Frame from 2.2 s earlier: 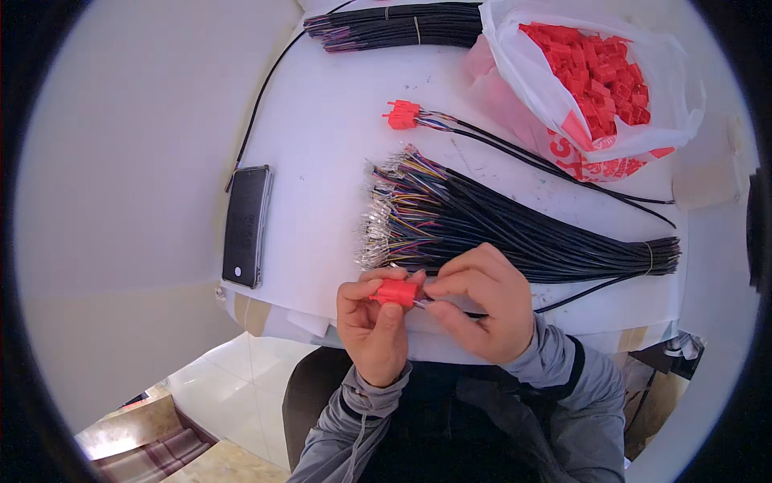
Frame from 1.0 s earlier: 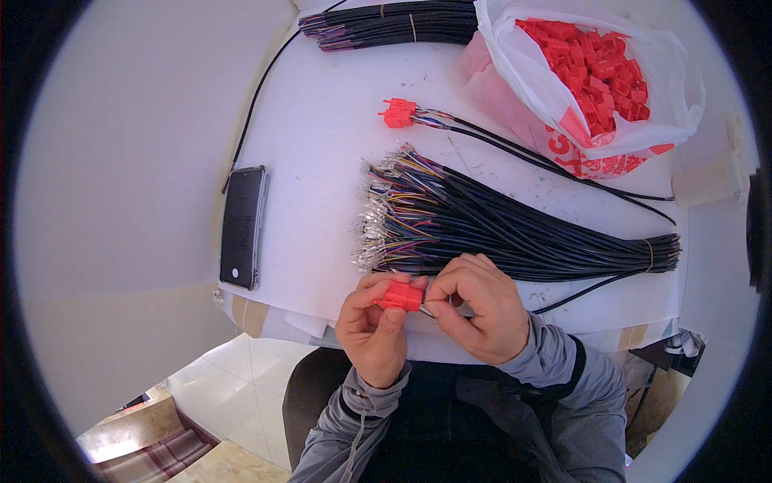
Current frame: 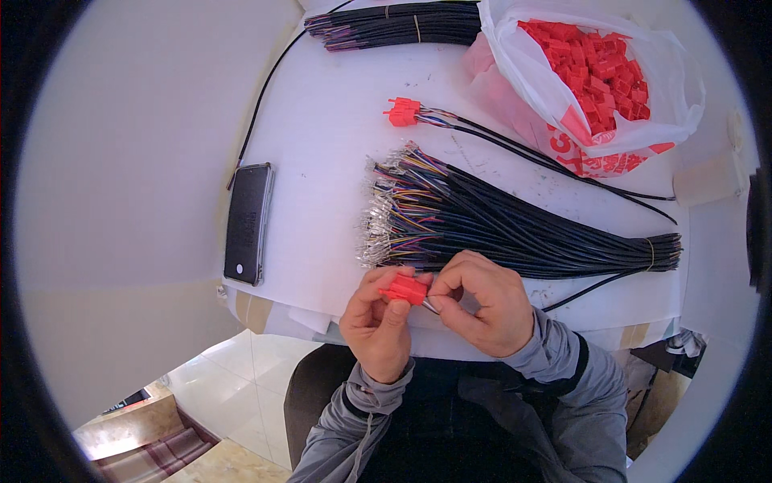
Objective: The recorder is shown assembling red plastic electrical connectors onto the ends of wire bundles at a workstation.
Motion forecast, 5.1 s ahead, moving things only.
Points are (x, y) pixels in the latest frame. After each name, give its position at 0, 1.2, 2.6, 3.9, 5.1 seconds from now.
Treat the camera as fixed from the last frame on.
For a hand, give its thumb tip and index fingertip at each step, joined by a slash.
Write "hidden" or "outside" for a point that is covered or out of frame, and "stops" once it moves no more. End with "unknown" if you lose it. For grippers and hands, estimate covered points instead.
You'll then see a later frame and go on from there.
black cable with red connector, partly wired: (408, 290) (399, 292) (407, 293) (406, 296) (389, 294)
left hand: (404, 303)/(394, 277) (396, 309)/(379, 276) (405, 313)/(391, 280) (401, 313)/(389, 281) (378, 306)/(370, 278)
right hand: (438, 304)/(446, 295) (435, 305)/(439, 296) (438, 303)/(443, 295) (437, 305)/(442, 298) (456, 272)/(452, 265)

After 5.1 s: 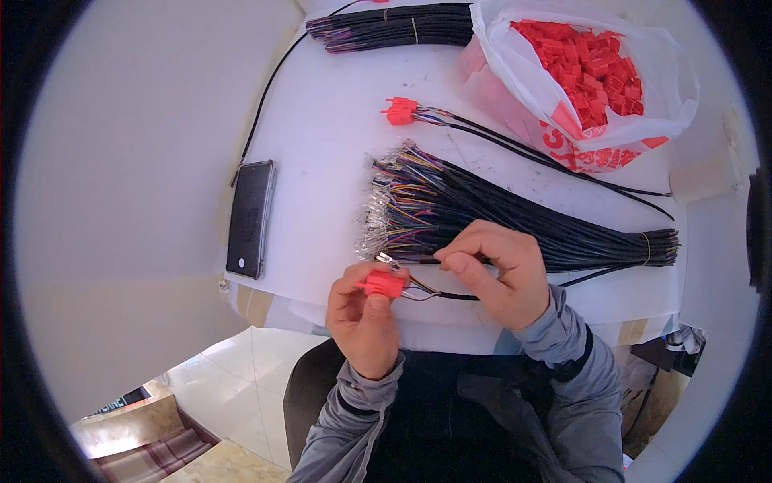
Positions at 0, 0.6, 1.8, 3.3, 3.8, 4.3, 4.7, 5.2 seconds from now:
black cable with red connector, partly wired: (386, 285) (374, 277) (391, 299) (384, 301) (384, 297) stops
left hand: (375, 296)/(368, 270) (370, 287)/(355, 259) (384, 313)/(369, 278) (377, 314)/(364, 286) (375, 315)/(366, 277) (372, 310)/(360, 278) stops
right hand: (450, 263)/(447, 256) (436, 304)/(428, 274) (427, 308)/(429, 298) (425, 294)/(426, 290) (424, 291)/(423, 292) (430, 277)/(426, 282) stops

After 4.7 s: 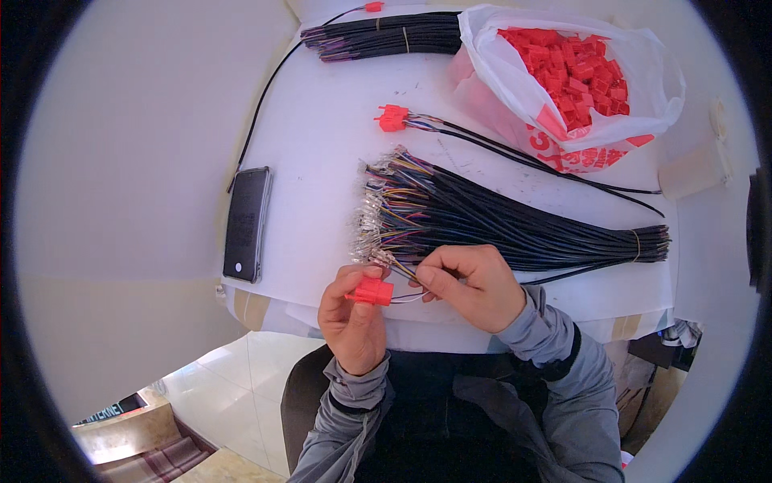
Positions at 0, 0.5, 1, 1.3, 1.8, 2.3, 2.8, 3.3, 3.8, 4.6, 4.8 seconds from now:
finished black cable with red connector: (485, 146) (485, 146) (485, 146) (485, 146) (485, 146) (485, 146) (485, 146) (473, 159) (502, 151) (523, 157) (519, 159)
left hand: (363, 308)/(356, 274) (367, 308)/(357, 275) (366, 307)/(357, 274) (366, 308)/(358, 274) (364, 308)/(357, 274) (360, 297)/(359, 264) (362, 292)/(362, 260) stops
right hand: (423, 274)/(421, 279) (423, 275)/(420, 280) (423, 275)/(420, 277) (424, 272)/(422, 275) (423, 272)/(422, 276) (424, 276)/(420, 269) (522, 189)/(512, 157) (484, 162)/(485, 153) (530, 171)/(536, 160) (544, 183)/(552, 170) (544, 183)/(551, 171)

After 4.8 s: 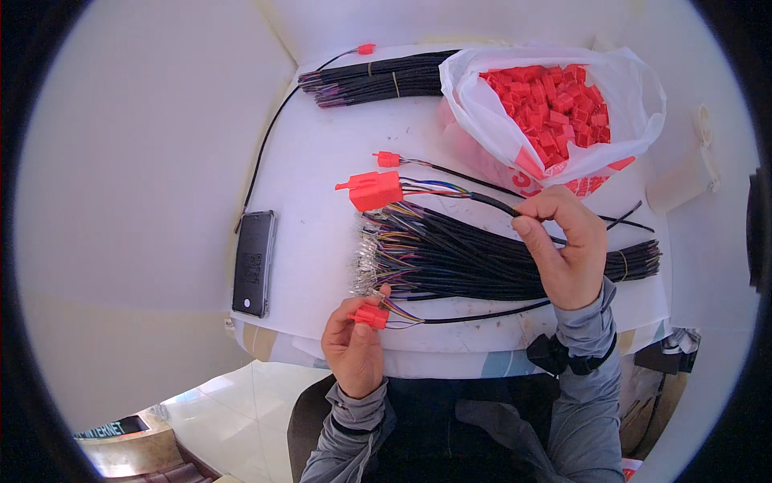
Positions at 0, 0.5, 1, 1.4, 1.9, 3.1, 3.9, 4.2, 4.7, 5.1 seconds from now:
finished black cable with red connector: (495, 203) (491, 210) (491, 207) (489, 209) (486, 213) (487, 189) (475, 211) stops
right hand: (521, 222)/(527, 210) (517, 225)/(525, 219) (517, 224)/(526, 216) (517, 227)/(525, 218) (516, 229)/(522, 221) (515, 211)/(522, 203) (464, 287)/(467, 266) (424, 337)/(423, 308) (417, 336)/(423, 321) (419, 330)/(415, 317)

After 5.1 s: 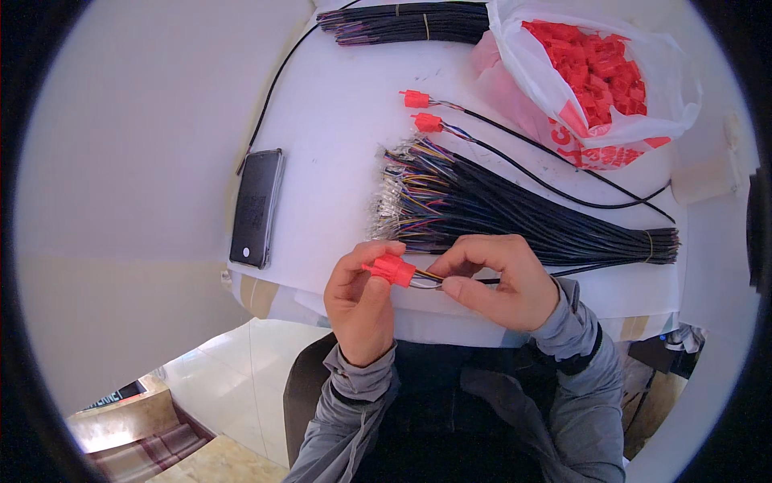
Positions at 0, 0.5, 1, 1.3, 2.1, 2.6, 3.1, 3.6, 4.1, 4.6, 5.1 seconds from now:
black cable with red connector, partly wired: (393, 270) (393, 288) (395, 287) (394, 285) (398, 287) (402, 285) (402, 284) (394, 281) (397, 281) (402, 284) (406, 288)
left hand: (376, 276)/(380, 245) (391, 300)/(380, 269) (389, 305)/(374, 271) (386, 304)/(375, 269) (390, 306)/(380, 269) (396, 304)/(386, 267) (396, 302)/(386, 266) (388, 298)/(377, 261) (390, 303)/(380, 263) (395, 304)/(385, 269) (399, 310)/(387, 273)
right hand: (446, 289)/(441, 273) (442, 282)/(441, 270) (444, 273)/(443, 265) (443, 269)/(441, 263) (441, 274)/(445, 267) (439, 283)/(442, 279) (437, 270)/(440, 269) (442, 265)/(442, 263) (441, 267)/(433, 247) (438, 272)/(440, 250) (443, 262)/(449, 252)

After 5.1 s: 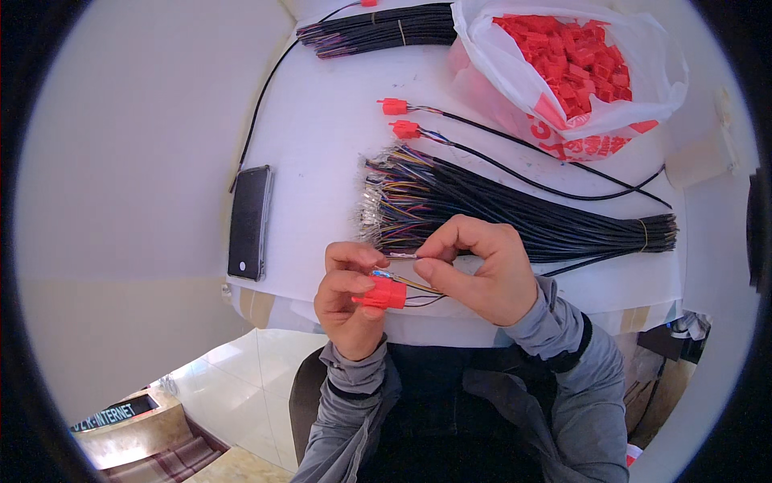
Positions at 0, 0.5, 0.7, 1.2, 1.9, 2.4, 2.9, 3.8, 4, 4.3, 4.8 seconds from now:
black cable with red connector, partly wired: (387, 293) (385, 281) (379, 274) (375, 271) (381, 274) (381, 274) (380, 274) (385, 275) stops
left hand: (381, 315)/(369, 280) (374, 293)/(372, 261) (362, 283)/(369, 254) (346, 280)/(366, 252) (363, 283)/(368, 253) (364, 287)/(366, 255) (357, 287)/(363, 255) (371, 286)/(370, 256) (376, 288)/(371, 258) (377, 295)/(368, 262) (374, 296)/(368, 265)
right hand: (423, 266)/(429, 257) (434, 272)/(438, 268) (442, 276)/(446, 268) (437, 282)/(447, 277) (435, 285)/(443, 279) (438, 282)/(447, 276) (446, 291)/(452, 284) (436, 283)/(440, 278) (434, 287)/(440, 279) (432, 294)/(436, 283) (428, 306)/(426, 288)

